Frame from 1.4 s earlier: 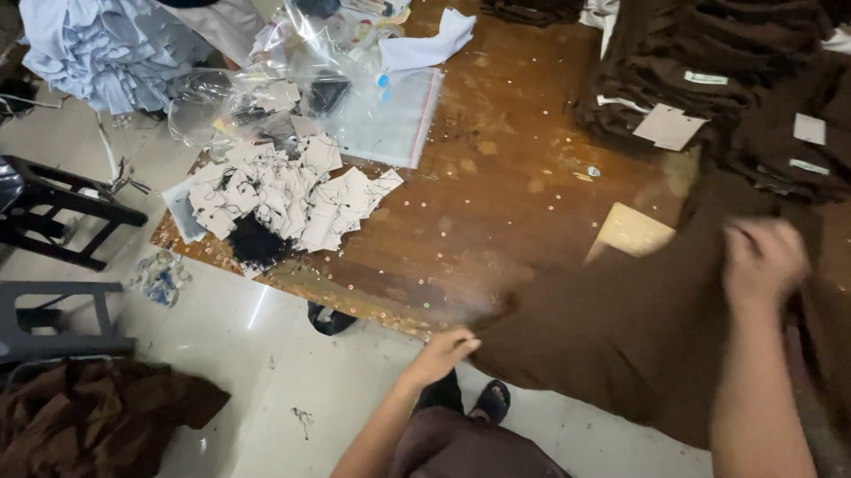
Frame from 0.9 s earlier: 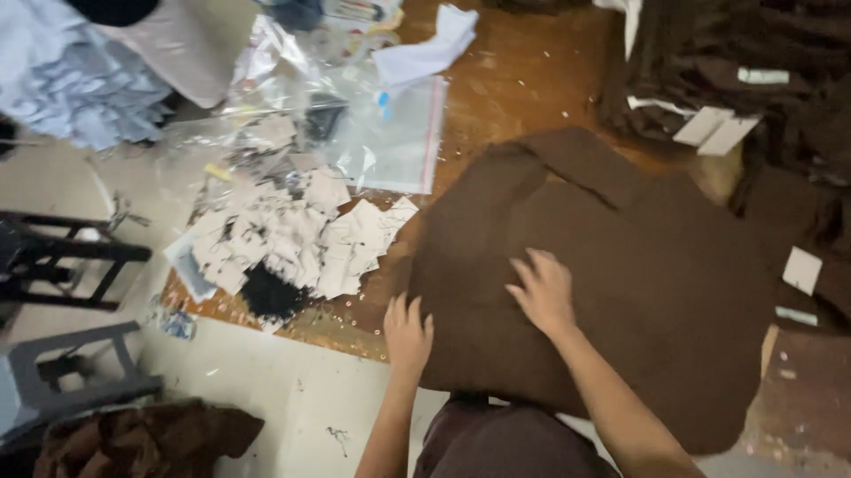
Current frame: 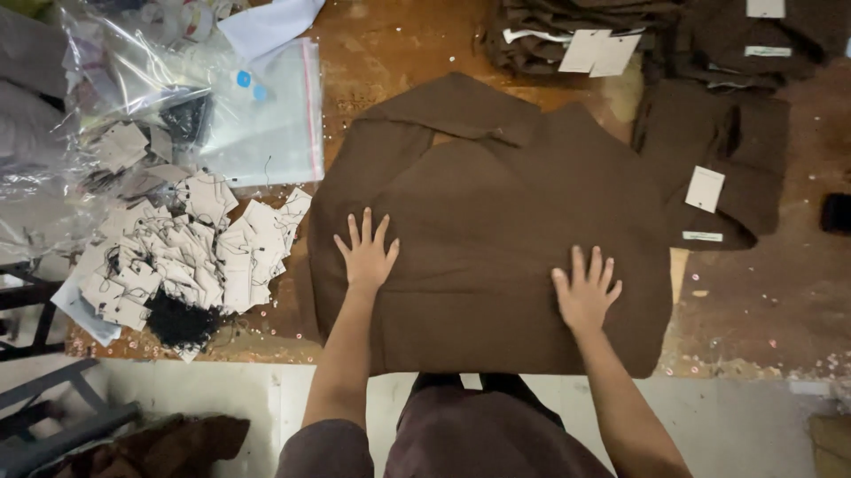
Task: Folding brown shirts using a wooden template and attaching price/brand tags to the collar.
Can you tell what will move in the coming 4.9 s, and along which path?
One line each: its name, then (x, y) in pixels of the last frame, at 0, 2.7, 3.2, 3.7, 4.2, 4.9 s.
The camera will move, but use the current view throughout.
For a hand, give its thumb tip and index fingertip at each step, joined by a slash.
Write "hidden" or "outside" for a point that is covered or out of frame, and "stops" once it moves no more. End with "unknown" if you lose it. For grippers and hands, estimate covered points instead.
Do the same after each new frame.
brown collared shirt: (489, 239) (484, 242) (468, 244) stops
wooden folding board: hidden hidden (692, 240) (606, 221) (516, 224) (377, 260)
left hand: (396, 242)/(385, 219) (484, 294)/(488, 274) (358, 298)/(351, 276) (364, 259)/(353, 231) (284, 318)/(283, 304) (295, 330)/(279, 313)

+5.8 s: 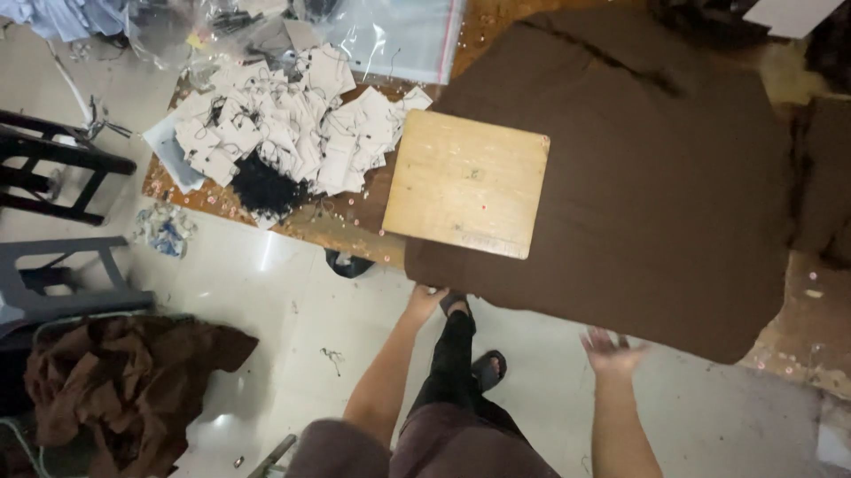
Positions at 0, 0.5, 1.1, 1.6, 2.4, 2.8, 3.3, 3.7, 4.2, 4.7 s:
brown collared shirt: (605, 186) (617, 217) (623, 161) (630, 151) (637, 171) (607, 165) (615, 146) (605, 193) (603, 201) (593, 170)
left hand: (448, 290)/(441, 281) (435, 269)/(422, 243) (443, 224)/(427, 206) (447, 228)/(430, 225) (481, 205)/(475, 186) (475, 130)/(469, 124) (521, 37)/(513, 32) (475, 182)/(467, 164) (476, 190)/(468, 186) (509, 177)/(512, 178)
right hand: (651, 346)/(626, 331) (711, 369)/(714, 354) (725, 289)/(750, 292) (475, 285)/(480, 249) (800, 209)/(766, 189) (741, 173)/(743, 165) (739, 82)/(743, 72) (735, 251)/(737, 244) (629, 116)/(630, 104) (631, 186)/(604, 171)

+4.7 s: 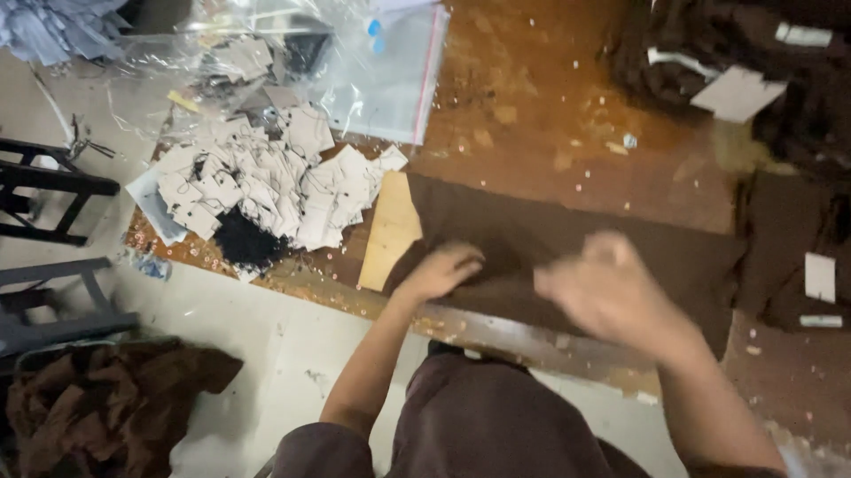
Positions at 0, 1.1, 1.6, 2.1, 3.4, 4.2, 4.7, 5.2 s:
brown collared shirt: (545, 252) (550, 267) (566, 269) (545, 260) (444, 241) (467, 258) (469, 248) (484, 254)
wooden folding board: (392, 228) (392, 228) (392, 228) (392, 228) (383, 227) (541, 307) (540, 285) (671, 277)
left hand: (469, 254)/(473, 253) (543, 266)/(530, 250) (698, 333)/(698, 306) (644, 330)/(625, 318) (392, 286)/(382, 295) (484, 344)/(482, 332) (401, 262)/(374, 260) (497, 317)/(471, 314)
right hand: (571, 286)/(546, 274) (685, 255)/(704, 237) (710, 264)/(717, 239) (677, 241)/(676, 226) (407, 190)/(405, 176) (518, 242)/(509, 236) (546, 292)/(545, 295) (744, 309)/(743, 313)

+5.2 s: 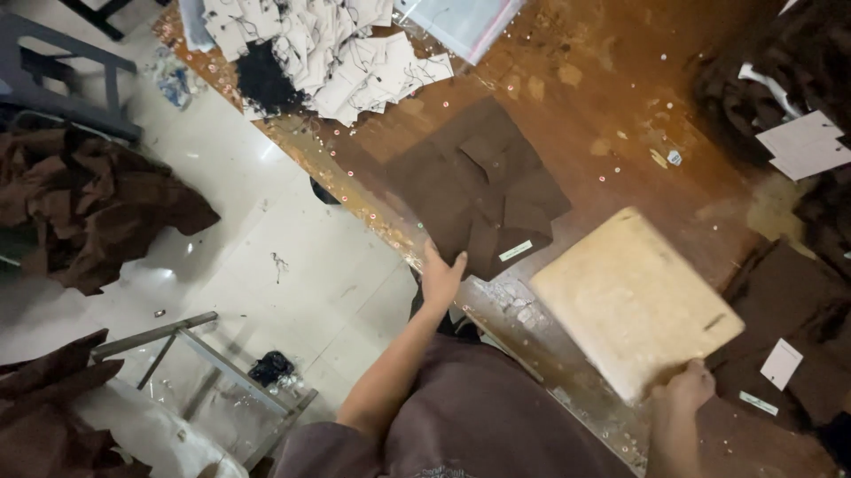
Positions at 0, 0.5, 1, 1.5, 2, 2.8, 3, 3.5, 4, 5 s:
brown collared shirt: (476, 189) (463, 138) (470, 130) (480, 127) (481, 129) (481, 129) (481, 129) (481, 129) (487, 114) (482, 157)
wooden folding board: (637, 304) (658, 210) stops
white paper hang tag: hidden hidden hidden hidden (455, 169) (473, 214) (469, 215) (452, 199) (474, 227) (510, 271)
left hand: (458, 250)/(437, 239) (400, 168)/(390, 142) (380, 43)/(396, 31) (398, 18)/(408, 17) (453, 172)/(444, 175) (481, 216)/(474, 223) (476, 212)/(476, 217) (458, 195)/(463, 196) (450, 181)/(463, 165) (468, 233)/(470, 232)
right hand: (687, 354)/(684, 358) (472, 181)/(491, 159) (459, 153)/(480, 142) (469, 151)/(489, 139) (461, 173)/(459, 168) (498, 227)/(517, 198) (482, 230)/(490, 215) (532, 243)/(529, 243) (518, 237)/(521, 231) (471, 240)/(469, 238)

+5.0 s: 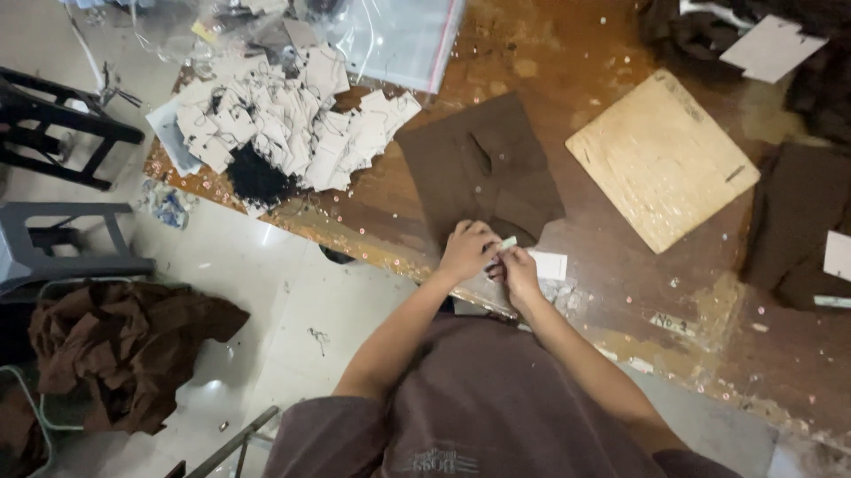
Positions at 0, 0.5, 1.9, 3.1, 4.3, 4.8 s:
brown collared shirt: (481, 173) (480, 170) (483, 175) (484, 174) (490, 126) (504, 171)
white paper hang tag: (548, 266) (514, 271) hidden hidden (469, 147) (482, 196)
left hand: (497, 246)/(498, 244) (487, 226)/(488, 227) (501, 252)/(517, 230) (502, 245)/(507, 222) (440, 163)/(424, 147) (485, 191)/(464, 170)
right hand: (500, 250)/(497, 249) (509, 263)/(511, 250) (509, 251)/(502, 253) (507, 249)/(502, 248) (535, 150)/(554, 136) (545, 186)/(558, 182)

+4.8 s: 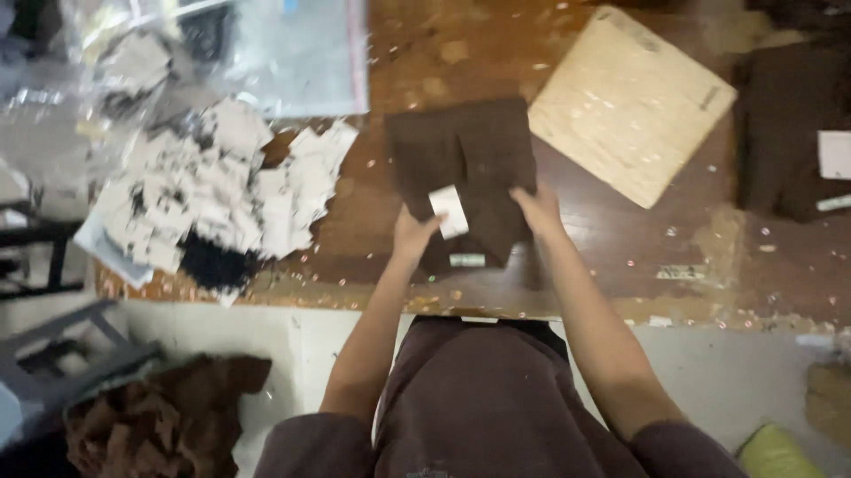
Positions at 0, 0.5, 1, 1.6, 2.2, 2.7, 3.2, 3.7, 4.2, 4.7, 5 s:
brown collared shirt: (463, 173) (789, 161) (820, 120) (819, 113) (822, 123) stops
white paper hang tag: (448, 211) (777, 215) (826, 152) (808, 137) (820, 129) stops
left hand: (447, 214)/(420, 193) (797, 217)/(755, 195) outside/(790, 117) (826, 122)/(775, 93) (646, 402)/(670, 388) outside outside outside (628, 449)/(651, 465) (558, 404)/(543, 398) (560, 400)/(555, 405)
right hand: (509, 187)/(521, 174) outside outside outside (623, 408)/(644, 407) outside outside outside outside outside outside

